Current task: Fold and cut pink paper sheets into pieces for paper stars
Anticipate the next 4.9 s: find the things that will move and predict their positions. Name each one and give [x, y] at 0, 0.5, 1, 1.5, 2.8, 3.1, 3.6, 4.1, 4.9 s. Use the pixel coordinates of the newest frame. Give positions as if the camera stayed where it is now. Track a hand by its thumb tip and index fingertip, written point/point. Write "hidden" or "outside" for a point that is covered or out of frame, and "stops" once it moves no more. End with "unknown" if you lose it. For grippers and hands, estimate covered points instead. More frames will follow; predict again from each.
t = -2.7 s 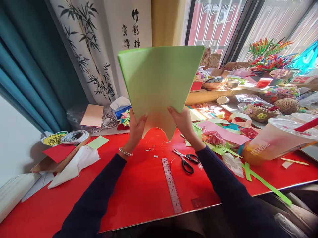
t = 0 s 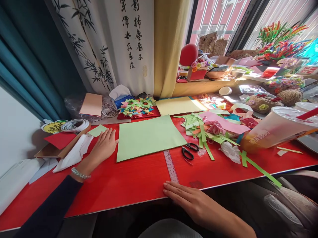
yellow paper sheets: [179, 106] [179, 106] [179, 100] [179, 102] [167, 118] [149, 135] [151, 138] [148, 113] [148, 115]
left hand: [119, 140]/[117, 131] [170, 115]/[170, 111] [170, 107]/[169, 106] [168, 105]/[166, 106] [134, 134]/[146, 127] [134, 158]/[142, 151] [123, 140]/[121, 134] [124, 124]/[121, 116] [127, 132]/[125, 127]
right hand: [179, 201]/[163, 192] [190, 70]/[184, 76] [196, 101]/[192, 105] [183, 102]/[181, 104] unknown

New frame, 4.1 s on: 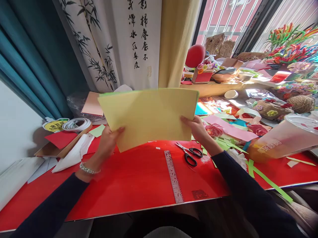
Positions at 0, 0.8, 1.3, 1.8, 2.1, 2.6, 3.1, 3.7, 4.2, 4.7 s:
yellow paper sheets: [152, 116] [151, 117] [145, 136] [147, 142] stops
blue and orange paper sheets: [201, 110] [201, 110] [201, 110] [201, 110] [201, 110] [192, 93] [188, 98] [187, 96] [189, 97] hidden
left hand: [126, 126]/[124, 117] [129, 134]/[127, 128] [126, 142]/[126, 141] [135, 125]/[132, 124] [174, 115]/[173, 111] [170, 106]/[173, 105] [172, 109]/[172, 108] [172, 108]/[176, 105] [172, 107]/[171, 106] unknown
right hand: [181, 118]/[178, 116] [174, 128]/[173, 127] [171, 134]/[169, 132] [190, 93]/[190, 98] [183, 105]/[186, 108] [187, 109]/[186, 111] [190, 107]/[190, 110] [194, 102]/[193, 103] [186, 111]/[180, 105] [172, 113]/[169, 113]

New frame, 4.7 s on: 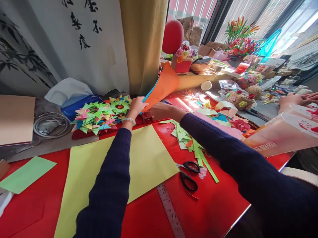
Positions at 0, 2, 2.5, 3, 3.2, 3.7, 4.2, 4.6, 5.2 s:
stack of light green paper: hidden hidden [155, 171] [159, 169] [159, 169] [159, 166] [159, 166] [157, 161] [157, 163]
yellow paper sheets: [127, 169] [127, 169] [112, 165] [115, 168] [116, 167] [115, 165] [115, 166] [111, 168] [111, 170]

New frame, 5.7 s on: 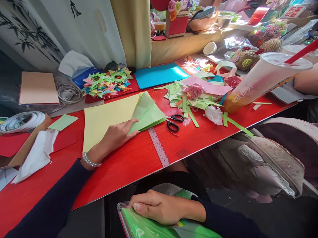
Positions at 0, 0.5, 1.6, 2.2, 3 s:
green pack of colored paper: [168, 225] [168, 225] [172, 234] [182, 175] [170, 155]
left hand: [138, 131]/[137, 121] [132, 127]/[136, 114] outside/[147, 228] [133, 117]/[143, 122] [133, 126]/[134, 123]

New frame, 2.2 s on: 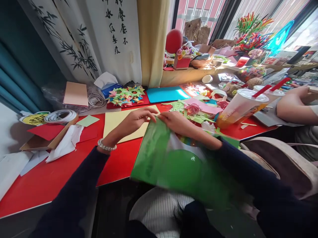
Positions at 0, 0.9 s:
green pack of colored paper: [181, 165] [171, 157]
left hand: [152, 119]/[157, 124] [145, 129]/[146, 127]
right hand: [160, 118]/[160, 124] [149, 121]/[145, 123]

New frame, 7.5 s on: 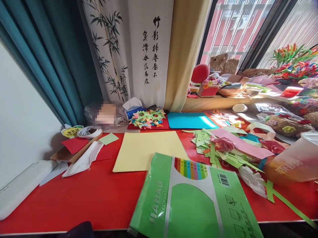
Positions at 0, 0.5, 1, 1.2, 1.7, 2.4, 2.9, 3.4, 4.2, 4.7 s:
green pack of colored paper: [191, 200] [191, 200] [196, 203] [194, 202] [193, 200] [180, 197] [187, 217] [192, 233] [180, 230] [177, 231]

